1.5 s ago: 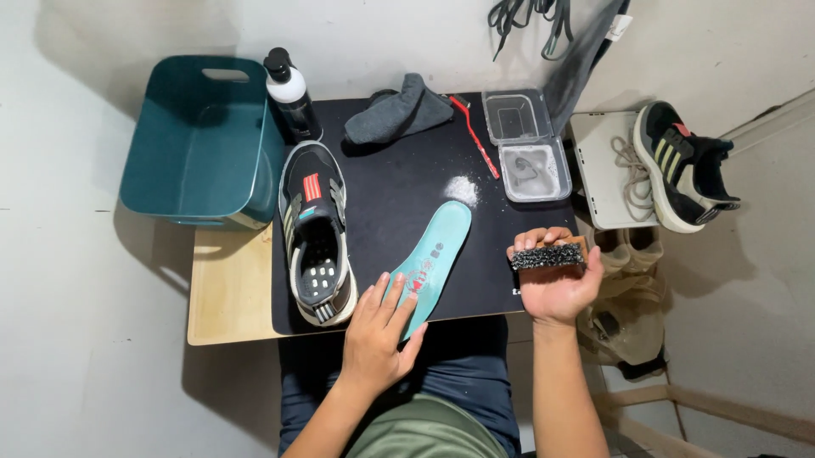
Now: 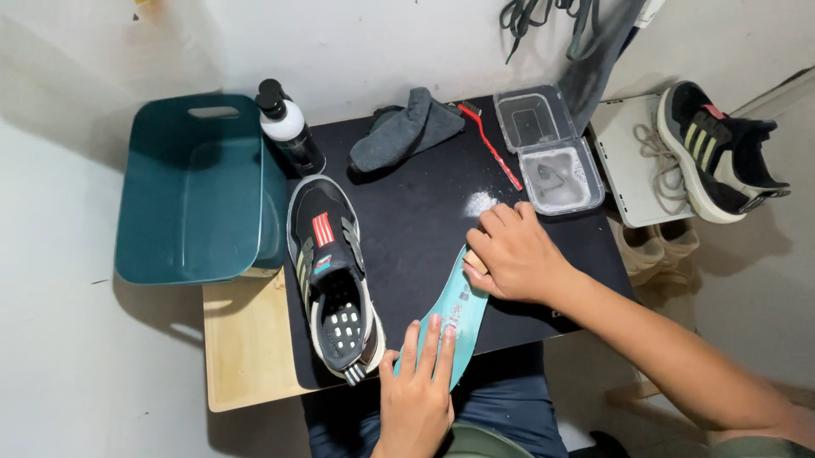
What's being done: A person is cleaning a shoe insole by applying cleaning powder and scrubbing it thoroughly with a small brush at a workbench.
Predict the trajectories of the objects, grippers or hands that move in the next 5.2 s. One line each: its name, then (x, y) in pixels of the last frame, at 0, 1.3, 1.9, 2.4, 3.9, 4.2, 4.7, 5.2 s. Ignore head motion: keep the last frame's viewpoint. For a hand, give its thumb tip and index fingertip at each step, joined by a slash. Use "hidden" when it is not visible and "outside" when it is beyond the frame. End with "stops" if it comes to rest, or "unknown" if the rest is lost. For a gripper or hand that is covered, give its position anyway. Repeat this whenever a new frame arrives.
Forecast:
wooden scrub brush: (481, 258) (475, 250) (455, 340) (489, 231) hidden hidden (483, 290) (494, 256)
left hand: (436, 385)/(449, 329) (445, 389)/(454, 333) (447, 388)/(449, 349) stops
right hand: (466, 261)/(489, 249) (460, 252)/(481, 243) (438, 346)/(459, 325) (487, 213)/(487, 227) (463, 252)/(485, 237) (455, 335)/(472, 324) (471, 292)/(488, 278) (479, 255)/(500, 244)

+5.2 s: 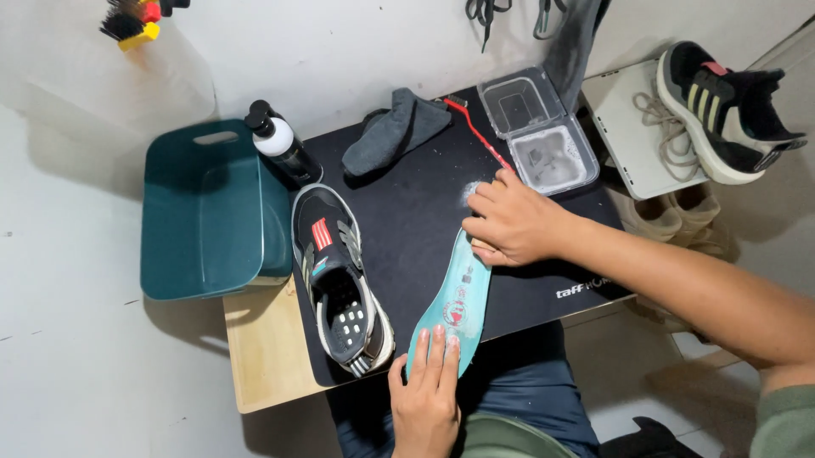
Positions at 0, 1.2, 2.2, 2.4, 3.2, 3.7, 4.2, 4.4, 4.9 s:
wooden scrub brush: (485, 242) (455, 317) hidden hidden hidden (480, 234) (483, 241) hidden hidden
right hand: (471, 242)/(490, 229) (439, 323)/(454, 304) (449, 260)/(465, 244) (438, 280)/(458, 263) (469, 226)/(486, 215) (471, 234)/(489, 220) (472, 244)/(493, 230) (462, 353)/(473, 334) (461, 356)/(470, 336)

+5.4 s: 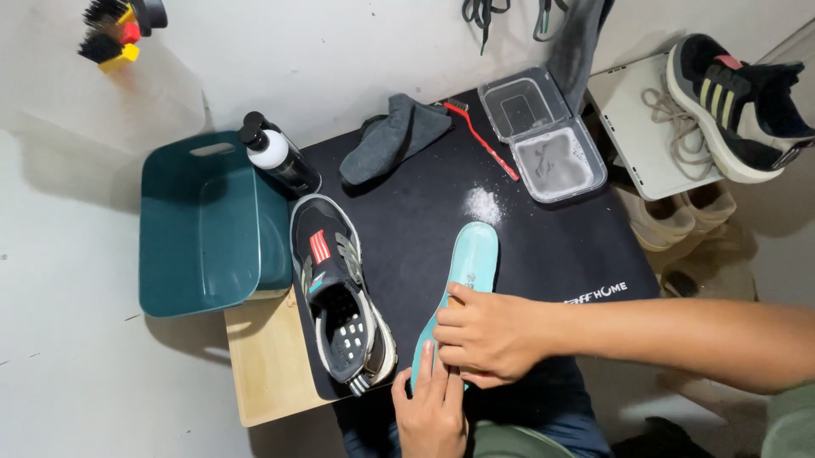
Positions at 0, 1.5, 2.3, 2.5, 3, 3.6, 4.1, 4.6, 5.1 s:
turquoise shoe insole: (458, 293) (479, 341) (464, 348) (466, 350) (469, 357) (467, 359) (464, 359) (458, 363) (459, 362)
left hand: (451, 385)/(454, 358) (500, 399)/(445, 343) (445, 275)/(451, 309) (467, 310)/(467, 310) (454, 287)/(460, 309) (446, 280)/(448, 310) (451, 278)/(447, 311) (449, 274)/(449, 318) (420, 269)/(474, 299)
right hand: (453, 373)/(463, 354) (480, 301)/(469, 300) (469, 305)/(470, 325) (471, 302)/(469, 320) (467, 312)/(465, 328) (465, 314)/(460, 327) (463, 318)/(462, 332) (460, 320)/(465, 337) (451, 326)/(462, 342)

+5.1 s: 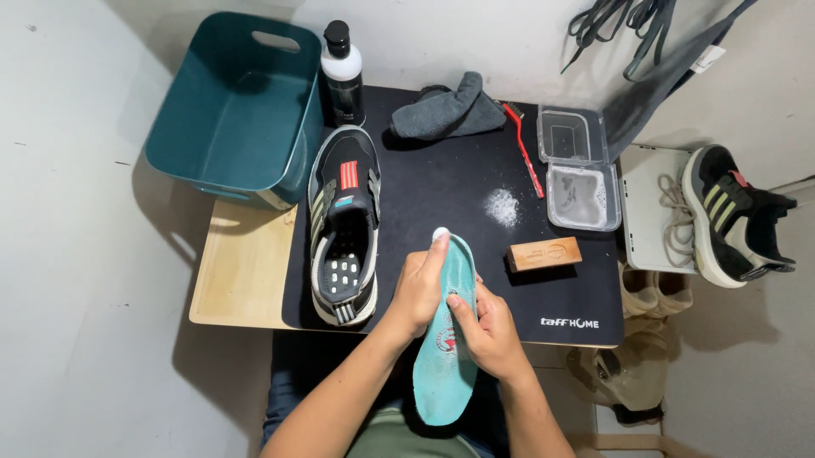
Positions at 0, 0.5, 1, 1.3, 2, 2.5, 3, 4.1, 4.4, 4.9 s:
turquoise shoe insole: (446, 331) (448, 333) (464, 326) (466, 329) (469, 337) (525, 331) (429, 275) (451, 275) (452, 275) (451, 267)
wooden scrub brush: (544, 254) (544, 254) (544, 254) (544, 254) (544, 254) (544, 254) (536, 256) (575, 187) (581, 187) (588, 189)
left hand: (446, 232)/(480, 280) (447, 240)/(465, 283) (468, 178)/(446, 148) (442, 131)/(448, 111) (503, 248)/(518, 240) (451, 315)/(448, 289) (418, 353)/(420, 319) (444, 366)/(430, 327) (438, 366)/(435, 332) (432, 355)/(435, 334)
right hand: (451, 296)/(453, 315) (455, 294)/(446, 303) (482, 287)/(470, 277) (485, 290)/(471, 285) (481, 291)/(473, 297) (578, 309)/(609, 270) (554, 277)/(524, 239) (577, 201)/(584, 175) (585, 201)/(589, 172) (599, 209)/(602, 175)

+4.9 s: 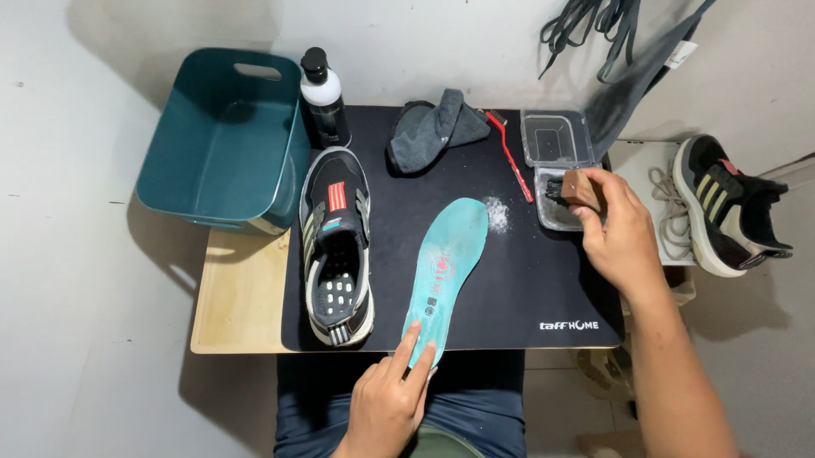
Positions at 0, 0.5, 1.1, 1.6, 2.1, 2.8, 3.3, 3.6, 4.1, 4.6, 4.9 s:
wooden scrub brush: (574, 190) (583, 188) (591, 188) (596, 189) (597, 189) (597, 190) (597, 190) (607, 205) (432, 322) (461, 270) (440, 334)
left hand: (428, 367)/(430, 346) (428, 366)/(431, 345) (427, 368)/(433, 345) (427, 368)/(433, 345) (426, 368)/(433, 345) (423, 365)/(432, 345) (414, 368)/(432, 344) (418, 360)/(423, 346) (413, 370)/(424, 351) (409, 367)/(426, 346) (415, 369)/(427, 351)
right hand: (584, 210)/(584, 176) (591, 208)/(599, 176) (593, 206)/(612, 175) (597, 207)/(620, 178) (596, 210)/(621, 180) (594, 210)/(622, 181) (593, 210)/(621, 183) (600, 224)/(627, 193) (415, 335)/(425, 303) (449, 271)/(465, 257) (426, 333)/(441, 319)

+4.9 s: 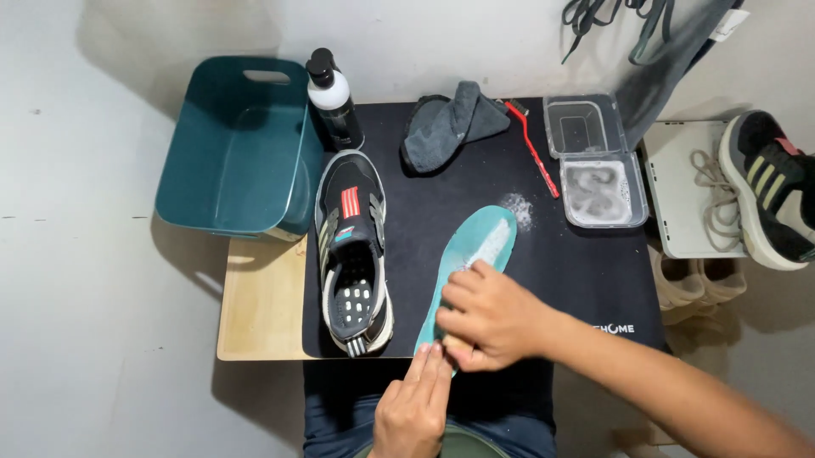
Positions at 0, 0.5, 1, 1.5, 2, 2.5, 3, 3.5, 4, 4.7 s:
wooden scrub brush: (460, 341) (460, 290) (461, 246) (460, 232) hidden hidden hidden hidden hidden hidden
right hand: (444, 341)/(460, 325) (451, 273)/(466, 260) (444, 249)/(463, 234) (445, 236)/(464, 220) (433, 271)/(449, 257) (426, 325)/(440, 308) (420, 357)/(434, 332) (440, 314)/(451, 300) (463, 277)/(477, 263) (444, 344)/(462, 330)

